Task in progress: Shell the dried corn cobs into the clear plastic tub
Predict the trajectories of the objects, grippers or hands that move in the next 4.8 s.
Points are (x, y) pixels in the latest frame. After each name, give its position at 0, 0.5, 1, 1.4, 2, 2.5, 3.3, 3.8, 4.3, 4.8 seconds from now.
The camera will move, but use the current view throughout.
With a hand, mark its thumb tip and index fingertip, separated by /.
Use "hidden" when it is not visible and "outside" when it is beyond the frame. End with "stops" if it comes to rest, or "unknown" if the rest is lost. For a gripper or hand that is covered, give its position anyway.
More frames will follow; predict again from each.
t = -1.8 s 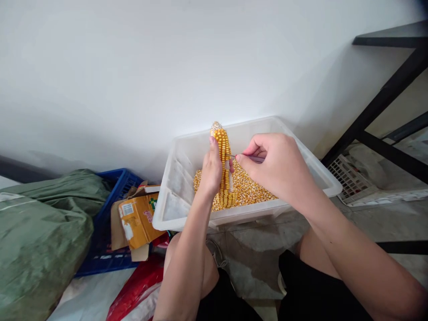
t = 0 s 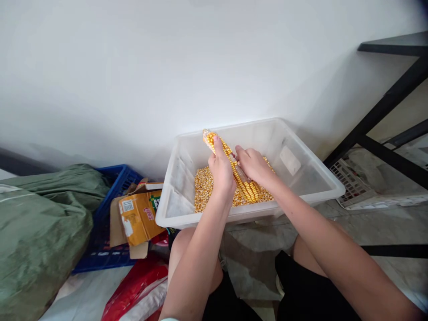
dried yellow corn cob: (231, 166) (235, 164) (238, 164) (229, 163) (230, 162) (230, 161) (231, 161) (233, 159) (227, 164) (221, 164)
left hand: (216, 135)/(228, 151) (233, 137)/(240, 147) (233, 136)/(240, 152) (216, 137)/(231, 144) (215, 134)/(230, 146) (214, 133)/(230, 147) (225, 135)/(233, 151) (241, 137)/(238, 159) (229, 136)/(228, 154) (206, 134)/(217, 146)
right hand: (237, 146)/(235, 166) (238, 137)/(235, 158) (242, 138)/(242, 158) (228, 147)/(224, 161) (229, 143)/(222, 156) (232, 146)/(226, 155) (230, 147)/(228, 158) (234, 146)/(232, 154) (235, 152)/(231, 156) (232, 158)/(223, 159)

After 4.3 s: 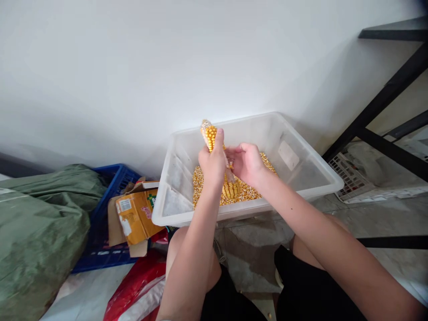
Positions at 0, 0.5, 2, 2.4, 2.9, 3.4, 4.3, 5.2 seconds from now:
dried yellow corn cob: (223, 160) (217, 160) (227, 162) (229, 162) (204, 161) (194, 164) hidden (201, 151)
small red-handled screwdriver: hidden hidden (248, 177) (248, 177) (248, 177) (244, 180) (225, 146) (224, 168)
left hand: (224, 131)/(224, 150) (200, 129)/(212, 142) unknown
right hand: (231, 148)/(227, 151) (228, 154)/(219, 155) (226, 144)/(221, 155) (226, 144)/(233, 158) (242, 167)/(240, 166) (247, 184)/(249, 184) (244, 136)/(251, 151) (229, 167)/(245, 181)

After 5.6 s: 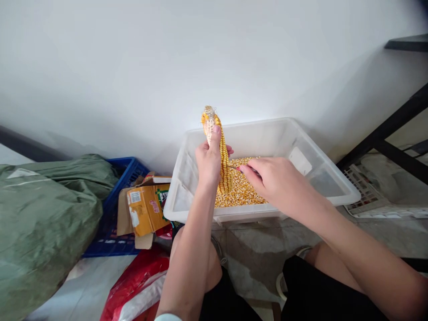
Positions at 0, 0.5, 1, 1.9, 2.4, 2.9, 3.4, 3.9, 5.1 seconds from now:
dried yellow corn cob: (219, 150) (218, 151) (223, 153) (229, 154) (232, 157) stops
small red-handled screwdriver: (246, 169) (238, 173) (258, 155) (249, 162) (259, 151) (264, 151) (265, 153) (252, 158) (260, 160)
left hand: (217, 129)/(226, 144) (212, 129)/(222, 145) (214, 127)/(229, 142) (230, 129)/(237, 146) (228, 127)/(240, 143) (229, 127)/(244, 145) (235, 127)/(247, 143) (240, 132)/(239, 156) (235, 131)/(234, 157)
right hand: (244, 168)/(255, 183) (241, 178)/(244, 189) (257, 154)/(276, 172) (250, 165)/(256, 182) (263, 149)/(268, 162) (266, 148)/(271, 162) (263, 152)/(275, 173) (255, 163)/(261, 182) (258, 161)/(276, 183)

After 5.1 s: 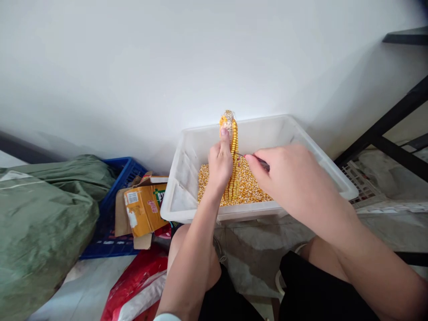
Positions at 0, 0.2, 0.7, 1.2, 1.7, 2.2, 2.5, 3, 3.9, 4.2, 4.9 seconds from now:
dried yellow corn cob: (230, 156) (229, 155) (224, 157) (220, 154) (219, 154) (221, 155) (220, 155) (218, 155) (215, 153) (214, 153) (219, 157)
small red-handled screwdriver: (253, 160) (253, 157) (251, 151) (246, 163) (235, 165) (235, 166) (243, 165) (241, 167) (236, 173) (230, 171) (248, 163)
left hand: (230, 129)/(230, 156) (224, 129)/(233, 152) (211, 128)/(228, 144) (202, 131)/(223, 144) (210, 130)/(223, 148) (208, 131)/(223, 149) (204, 130)/(221, 146) (200, 130)/(218, 145) (195, 131)/(216, 145) stops
right hand: (253, 159)/(272, 182) (252, 157)/(274, 177) (251, 149)/(265, 167) (245, 163)/(268, 182) (242, 171)/(251, 190) (241, 170)/(248, 188) (242, 164)/(259, 182) (242, 166)/(263, 182) (240, 176)/(253, 193) (237, 176)/(243, 190) (247, 162)/(254, 173)

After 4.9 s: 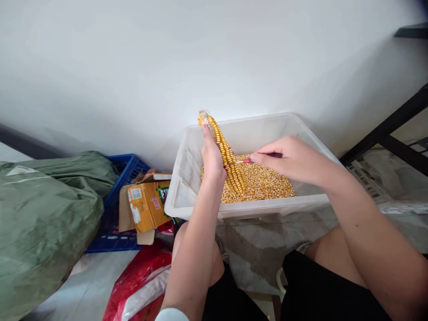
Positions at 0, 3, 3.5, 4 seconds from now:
dried yellow corn cob: (224, 153) hidden (261, 149) (259, 155)
right hand: (254, 158)/(259, 170) (248, 142)/(247, 155) (266, 125)/(251, 141) (261, 128)/(250, 143)

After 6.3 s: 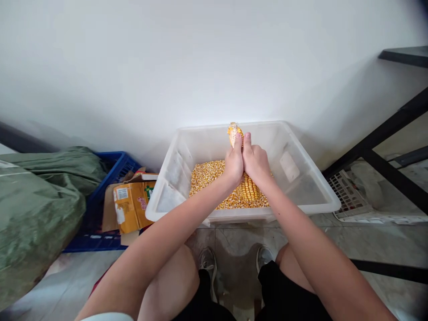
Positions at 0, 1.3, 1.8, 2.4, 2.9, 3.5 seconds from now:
dried yellow corn cob: (243, 162) (234, 156) (224, 156) (224, 159) stops
left hand: (240, 134)/(250, 148) (227, 129)/(235, 143) (226, 127)/(225, 140) (228, 134)/(223, 145) (226, 133)/(225, 144) (222, 131)/(226, 145)
right hand: (244, 133)/(237, 157) (245, 135)/(236, 152) (221, 156)/(225, 156) (227, 157)/(221, 165) (221, 163)/(220, 171) (227, 163)/(229, 175)

